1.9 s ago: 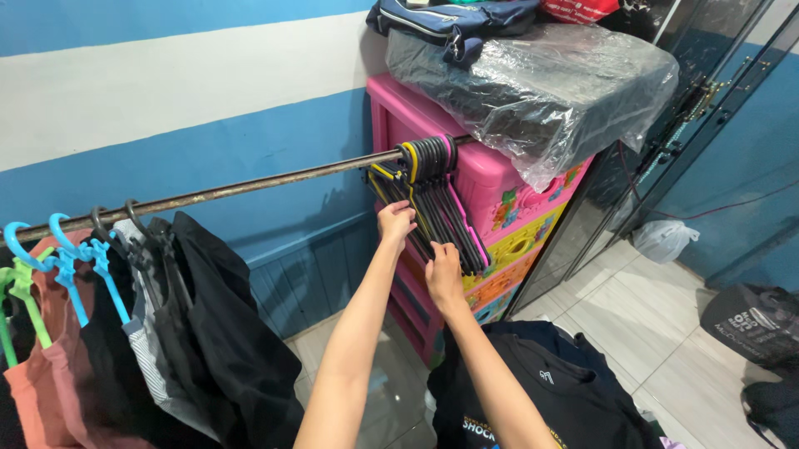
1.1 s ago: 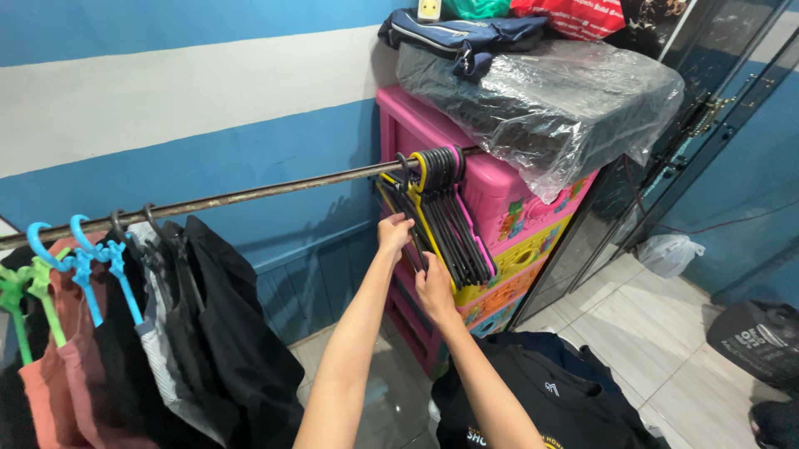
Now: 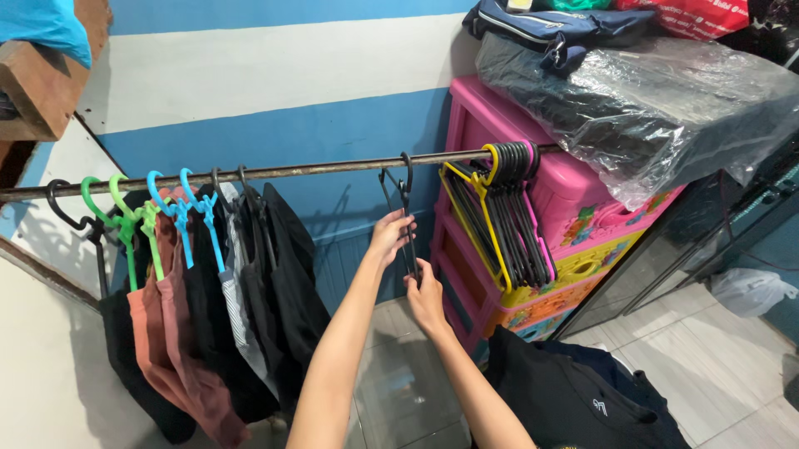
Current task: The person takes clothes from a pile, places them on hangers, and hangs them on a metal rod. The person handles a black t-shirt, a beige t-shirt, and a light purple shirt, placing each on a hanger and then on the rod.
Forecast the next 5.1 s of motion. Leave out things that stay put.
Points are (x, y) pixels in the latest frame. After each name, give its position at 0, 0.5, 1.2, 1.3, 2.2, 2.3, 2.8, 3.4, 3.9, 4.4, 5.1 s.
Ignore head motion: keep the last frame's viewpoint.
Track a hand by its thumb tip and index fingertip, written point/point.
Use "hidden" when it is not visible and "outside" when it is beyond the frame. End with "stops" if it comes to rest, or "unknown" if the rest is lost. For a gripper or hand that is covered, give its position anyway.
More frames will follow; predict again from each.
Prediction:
black plastic hanger: (407, 215) (412, 212) (487, 287) (504, 303) (577, 398) (573, 397) (515, 390) (515, 375) (583, 353) (606, 367) (625, 386)
black graphic t-shirt: (577, 409) (577, 409) (577, 409) (577, 409) (577, 409) (577, 409) (577, 409) outside outside outside outside
left hand: (408, 218)/(408, 210) (414, 211)/(417, 204) (445, 261)/(447, 249) (459, 276)/(460, 264) (520, 363)/(511, 359) (513, 362)/(506, 360) (458, 371)/(452, 371) (463, 358)/(457, 358) (522, 316)/(516, 312) (552, 331)/(544, 325) (571, 349)/(568, 345)
right hand: (413, 277)/(415, 260) (421, 266)/(420, 266) (558, 347)/(544, 348) (582, 366)/(567, 367) (670, 448)/(659, 441) (675, 443)/(662, 434) (638, 414)/(642, 408) (642, 435)/(640, 421) outside/(679, 422) (679, 441)/(685, 404) (671, 410)/(691, 387)

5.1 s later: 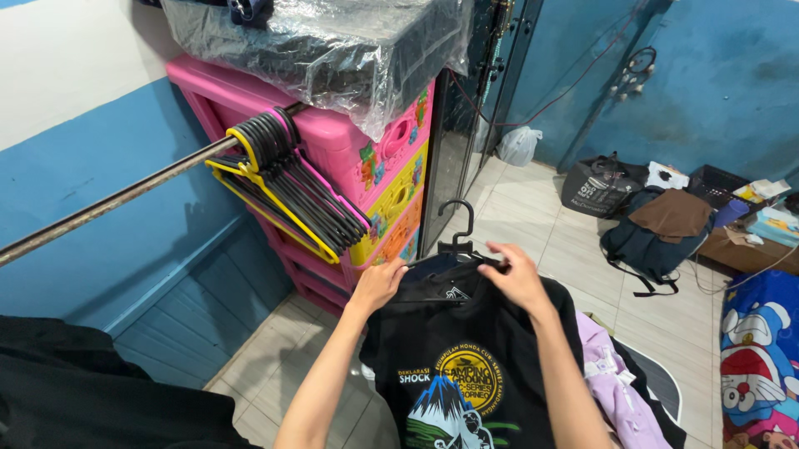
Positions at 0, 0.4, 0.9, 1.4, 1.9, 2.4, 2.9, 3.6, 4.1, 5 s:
black plastic hanger: (452, 272) (458, 270) (461, 264) (463, 267) (467, 265) (470, 273) (472, 270) (470, 272) (471, 270) (319, 272)
black graphic t-shirt: (459, 372) (462, 372) (468, 370) (470, 371) (464, 369) (469, 366) (466, 364) (464, 365) (458, 379) (290, 443)
left hand: (405, 269)/(402, 267) (411, 265)/(408, 259) (485, 299)/(480, 292) (432, 300)/(426, 309) (397, 304)/(394, 298) (376, 301)/(383, 287) (371, 297)/(381, 287) (434, 314)/(435, 289) (390, 286)/(384, 286) (233, 328)/(221, 330)
right hand: (484, 271)/(488, 245) (502, 270)/(503, 263) (508, 267)/(509, 260) (511, 271)/(512, 262) (515, 271)/(517, 264) (521, 282)/(521, 276) (522, 281)/(521, 276) (515, 282)/(515, 276) (522, 278)/(519, 272) (378, 259)/(377, 247)

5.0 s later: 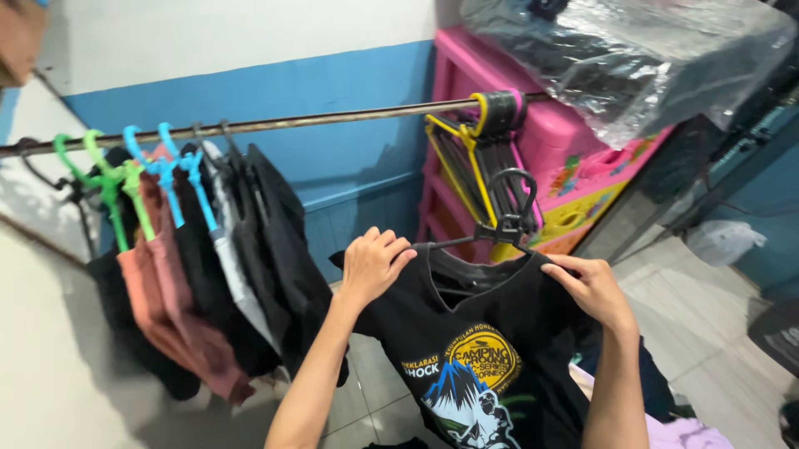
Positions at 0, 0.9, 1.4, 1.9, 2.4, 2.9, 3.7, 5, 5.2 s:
black plastic hanger: (494, 249) (406, 213) (431, 184) (465, 145) (485, 132) (517, 163) (465, 197) (412, 215) (409, 213)
black graphic t-shirt: (474, 355) (418, 320) (427, 300) (436, 258) (444, 239) (476, 251) (456, 278) (421, 295) (420, 300)
left hand: (414, 253)/(404, 249) (345, 222)/(328, 224) (330, 208)/(300, 195) (377, 242)/(380, 245) (363, 232)/(348, 216) (358, 235)/(342, 217) (456, 194)/(442, 183) (404, 195)/(393, 199) (402, 194)/(392, 195)
right hand: (548, 269)/(550, 258) (508, 248)/(508, 236) (517, 217)/(514, 213) (536, 201)/(533, 198) (559, 195)/(558, 190) (599, 219)/(598, 215) (552, 234)/(549, 225) (488, 278)/(481, 257) (471, 285)/(466, 272)

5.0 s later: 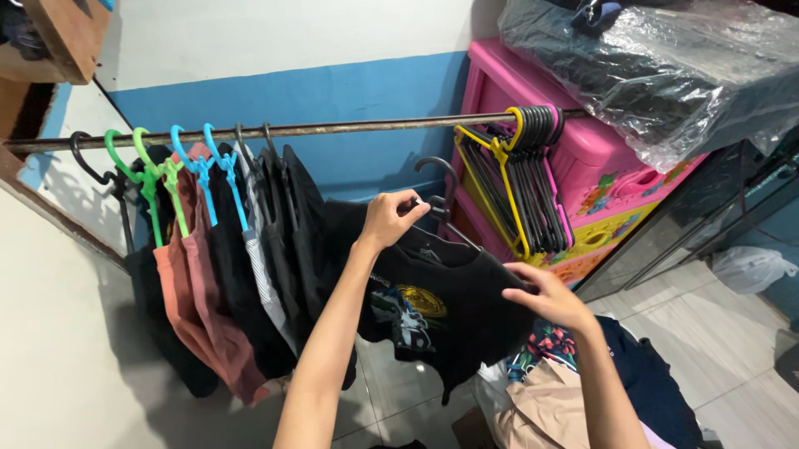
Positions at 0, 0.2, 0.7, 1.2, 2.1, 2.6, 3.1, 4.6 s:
black plastic hanger: (434, 224) (432, 223) (405, 210) (350, 180) (291, 163) (300, 165) (299, 174) (299, 174)
black graphic t-shirt: (439, 306) (438, 310) (412, 310) (365, 285) (323, 309) (330, 307) (350, 253) (350, 253)
left hand: (427, 205)/(416, 208) (425, 203)/(415, 204) (421, 222)/(399, 205) (365, 195)/(357, 178) (305, 187)/(301, 165) (313, 192)/(304, 170) (298, 209)/(279, 181) (460, 270)/(452, 235)
right hand: (508, 291)/(501, 270) (491, 298)/(486, 284) (437, 301)/(441, 280) (372, 266)/(375, 242) (310, 239)/(315, 218) (317, 243)/(324, 224) (313, 243)/(315, 224) (469, 281)/(495, 248)

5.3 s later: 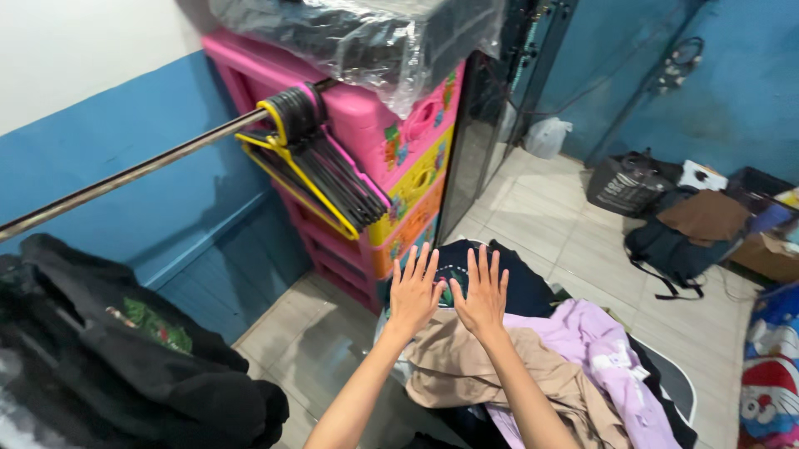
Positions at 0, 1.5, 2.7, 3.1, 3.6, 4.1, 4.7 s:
beige t-shirt: (506, 372) (533, 382) (480, 347) (484, 349) (483, 353) (466, 380) (496, 367)
left hand: (443, 282)/(434, 250) (533, 346)/(526, 340) (401, 290)/(394, 283) (454, 308)/(428, 272) (446, 313)/(442, 291) (409, 353)/(432, 323) (420, 301)/(426, 292)
right hand: (452, 282)/(472, 250) (565, 392)/(572, 368) (504, 290)/(504, 279) (545, 353)/(574, 346) (540, 378)/(540, 363) (542, 445)/(517, 412) (580, 328)/(573, 315)

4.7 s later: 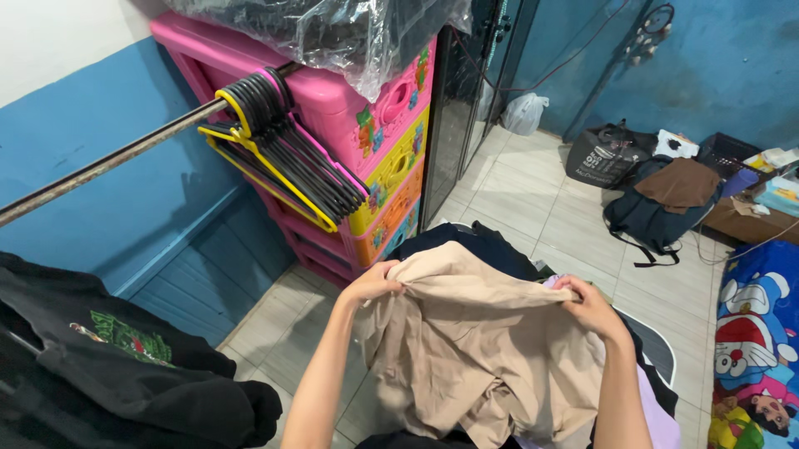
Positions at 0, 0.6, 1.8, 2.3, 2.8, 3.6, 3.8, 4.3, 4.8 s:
beige t-shirt: (481, 349) (479, 345) (476, 348) (497, 386) (488, 353) (472, 326) stops
left hand: (404, 288)/(409, 279) (413, 262)/(423, 256) (394, 233)/(393, 232) (363, 280)/(367, 264) (430, 236)/(426, 235) (438, 234)/(433, 228) (436, 238)/(431, 225) (434, 250)/(432, 222) (391, 247)/(374, 214)
right hand: (563, 304)/(556, 292) (562, 281)/(565, 269) (586, 299)/(577, 299) (709, 381)/(695, 368) (569, 289)/(569, 285) (539, 279)/(544, 281) (536, 280)/(541, 283) (516, 275)/(534, 252) (418, 260)/(433, 225)

